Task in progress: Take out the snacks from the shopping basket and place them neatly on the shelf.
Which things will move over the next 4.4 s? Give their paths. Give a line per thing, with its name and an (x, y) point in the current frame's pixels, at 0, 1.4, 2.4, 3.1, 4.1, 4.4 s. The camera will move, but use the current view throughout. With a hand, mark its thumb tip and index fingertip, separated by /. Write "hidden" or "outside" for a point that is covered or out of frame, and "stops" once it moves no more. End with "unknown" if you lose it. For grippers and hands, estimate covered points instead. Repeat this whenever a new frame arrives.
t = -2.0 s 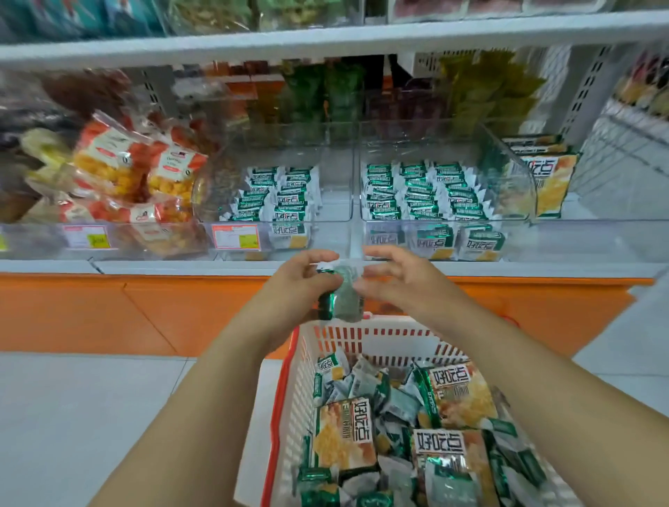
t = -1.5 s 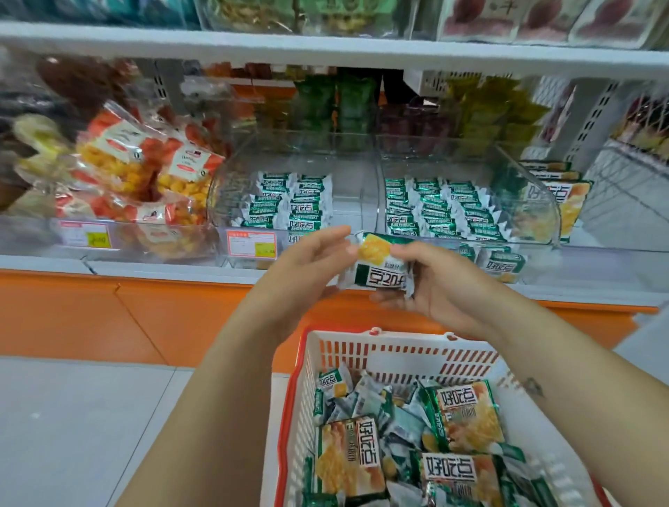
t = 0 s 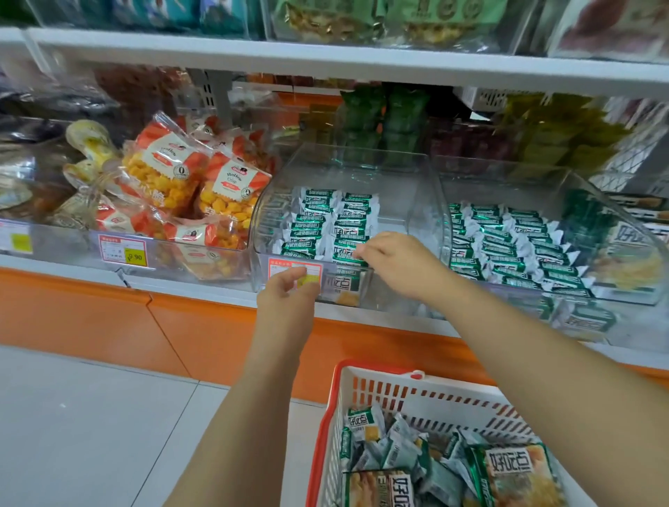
small green-white biscuit packet: hidden (403, 448) (435, 373) (391, 211) (356, 235) (349, 236)
left hand: (311, 279)/(306, 264) (413, 502)/(398, 466) (444, 367)/(449, 341) (341, 242)/(355, 237) (351, 258)/(356, 247) (346, 257)/(356, 244)
right hand: (356, 242)/(361, 264) (403, 455)/(404, 430) (467, 382)/(475, 374) (413, 210)/(393, 174) (367, 245)/(363, 223) (359, 244)/(348, 225)

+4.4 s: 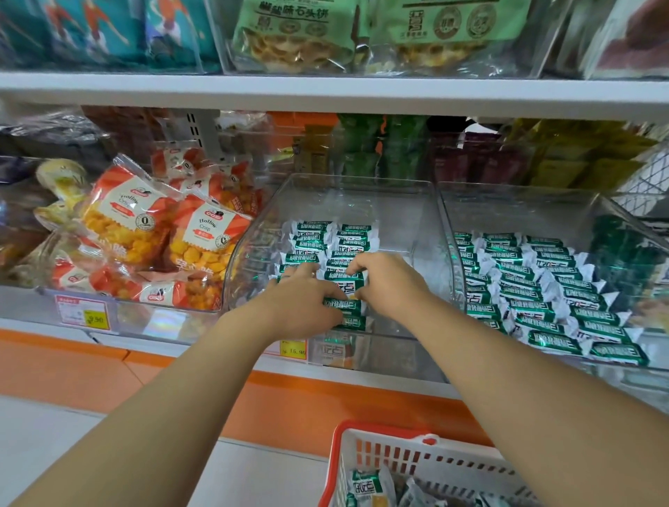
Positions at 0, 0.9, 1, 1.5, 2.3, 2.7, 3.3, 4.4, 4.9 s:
small green-white biscuit packet: (371, 488) (371, 488) (371, 488) (371, 488) (371, 488) (373, 489) (394, 400) (399, 238) (397, 243)
left hand: (341, 311)/(352, 291) (335, 309)/(332, 298) (338, 310)/(332, 298) (331, 302)/(347, 285) (337, 498)/(359, 474) (337, 493)/(364, 468) (390, 419)/(392, 376) (391, 228)/(390, 219) (402, 222)/(405, 211)
right hand: (356, 290)/(343, 268) (362, 286)/(353, 276) (357, 290)/(350, 302) (374, 301)/(349, 275) outside/(398, 499) (386, 501)/(368, 490) (461, 415)/(410, 438) (451, 239)/(423, 236) (450, 256)/(429, 239)

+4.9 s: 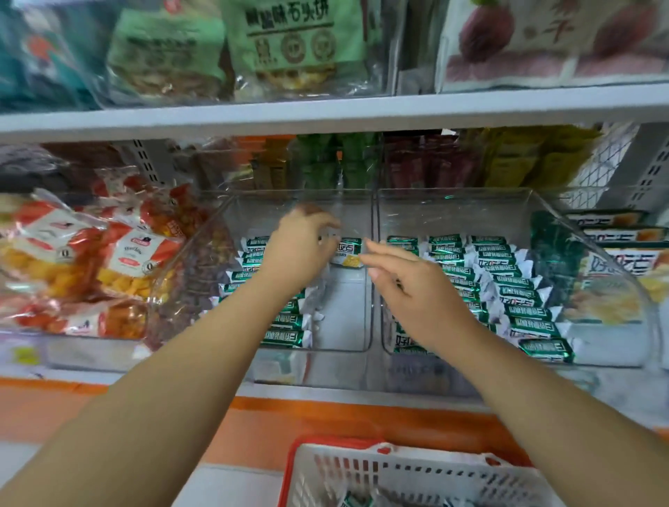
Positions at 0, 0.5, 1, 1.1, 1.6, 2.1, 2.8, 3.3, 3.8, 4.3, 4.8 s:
small green-white biscuit packet: hidden hidden outside outside outside outside (383, 494) (304, 289) (344, 251) (349, 256) (346, 261)
left hand: (335, 234)/(339, 222) (310, 467)/(326, 448) (302, 490)/(314, 454) (306, 494)/(315, 456) (309, 504)/(314, 472) outside/(377, 469) (357, 489)/(365, 399) (298, 292)/(297, 257) (343, 248)/(340, 232) (344, 253)/(346, 239) (340, 251)/(341, 241)
right hand: (369, 266)/(352, 250) (377, 495)/(373, 493) outside/(377, 501) outside/(376, 492) outside/(346, 492) outside/(370, 479) (397, 499)/(398, 445) (384, 299)/(372, 256) (375, 276)/(353, 253) (377, 279)/(356, 256) (380, 284)/(359, 253)

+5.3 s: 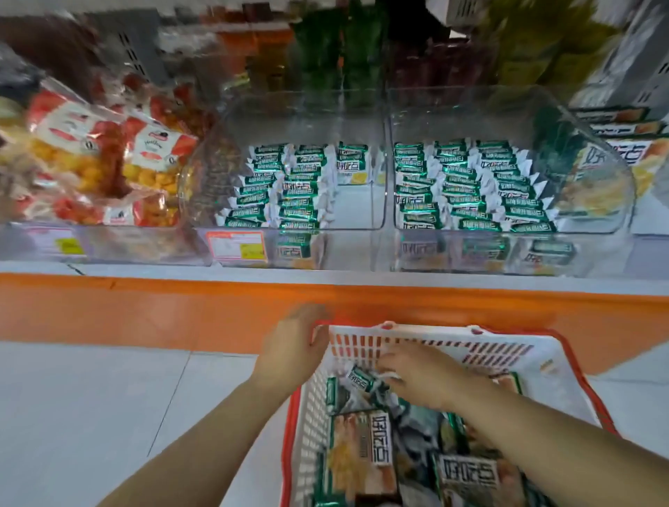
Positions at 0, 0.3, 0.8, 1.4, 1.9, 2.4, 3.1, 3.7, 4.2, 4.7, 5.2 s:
small green-white biscuit packet: hidden (391, 391) (388, 387) (373, 357) (361, 203) (353, 158) (353, 168) stops
small green-white biscuit packet: hidden hidden hidden hidden hidden hidden hidden hidden hidden (404, 394) (415, 351)
left hand: (324, 322)/(333, 314) (310, 351)/(320, 340) (310, 356)/(318, 339) (341, 362)/(348, 357) (346, 214)/(342, 191) (348, 156)/(344, 136) (344, 166)/(350, 148) (330, 321)/(347, 315) (322, 380)/(331, 345) (323, 376)/(330, 353) (411, 368)/(409, 288)
right hand: (381, 370)/(374, 368) (408, 405)/(398, 391) (393, 385)/(380, 390) (378, 363)/(376, 329) (357, 209)/(382, 185) (395, 185)/(380, 152) (393, 189)/(381, 150) (388, 339)/(383, 339) (422, 408)/(403, 392) (412, 405)/(397, 386) (419, 356)/(385, 286)

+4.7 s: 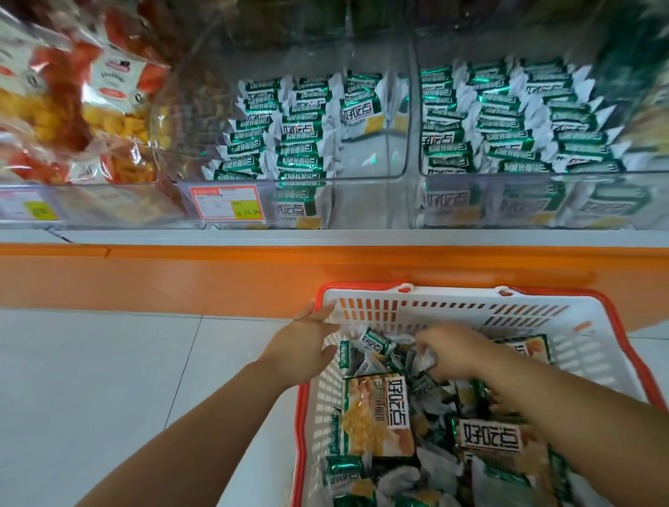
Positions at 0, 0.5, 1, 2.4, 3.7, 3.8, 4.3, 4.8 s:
small green-white biscuit packet: (422, 359) (449, 330) (456, 275) (365, 122) (361, 129) stops
large green-edged cracker pack: (500, 450) (500, 450) (500, 450) (500, 450) (500, 450) (500, 450) (512, 441) (586, 366)
left hand: (336, 343)/(343, 318) (441, 348)/(439, 250) (478, 285)/(456, 270) (346, 112)/(351, 109) (320, 337)/(328, 298) (319, 336)/(328, 298) (330, 350)/(335, 316) (539, 369)/(541, 308)
right hand: (431, 370)/(415, 351) (452, 335)/(408, 248) (482, 308)/(489, 253) (423, 162)/(414, 165) (432, 427)/(431, 396) (436, 437)/(433, 403) (446, 403)/(452, 397) (543, 276)/(558, 280)

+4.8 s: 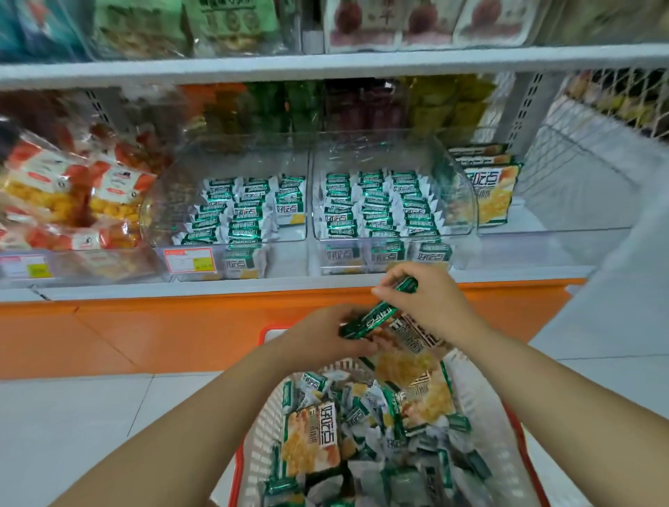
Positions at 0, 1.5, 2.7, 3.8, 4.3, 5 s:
large green-edged cracker pack: (396, 337) (492, 199) (502, 205) stops
small green-white biscuit packet: hidden hidden hidden (362, 341) (335, 326) (264, 193)
left hand: (379, 345)/(384, 312) (478, 214)/(487, 186) (326, 370)/(333, 360) (351, 313)/(356, 326) (321, 323)/(332, 307) (262, 195)/(251, 174)
right hand: (371, 288)/(379, 290) (492, 197)/(482, 174) (399, 396)/(395, 398) (368, 342)/(363, 335) (369, 325)/(355, 331) (335, 246)/(330, 232)

